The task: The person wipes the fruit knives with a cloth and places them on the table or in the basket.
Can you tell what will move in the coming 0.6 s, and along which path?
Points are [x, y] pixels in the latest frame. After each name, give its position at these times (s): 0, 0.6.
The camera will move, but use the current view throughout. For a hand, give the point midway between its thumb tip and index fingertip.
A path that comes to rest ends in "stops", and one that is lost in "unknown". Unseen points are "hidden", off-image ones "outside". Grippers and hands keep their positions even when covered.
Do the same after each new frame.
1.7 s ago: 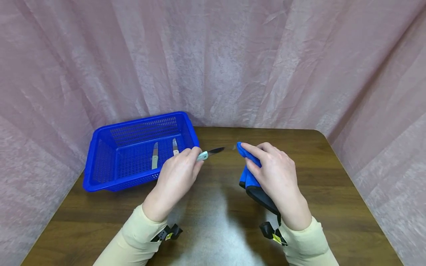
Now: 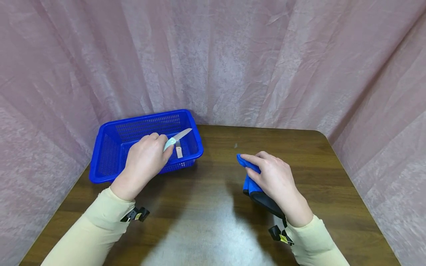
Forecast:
mint-handled fruit knife: [173, 140] [158, 138]
left hand: [165, 147] [150, 146]

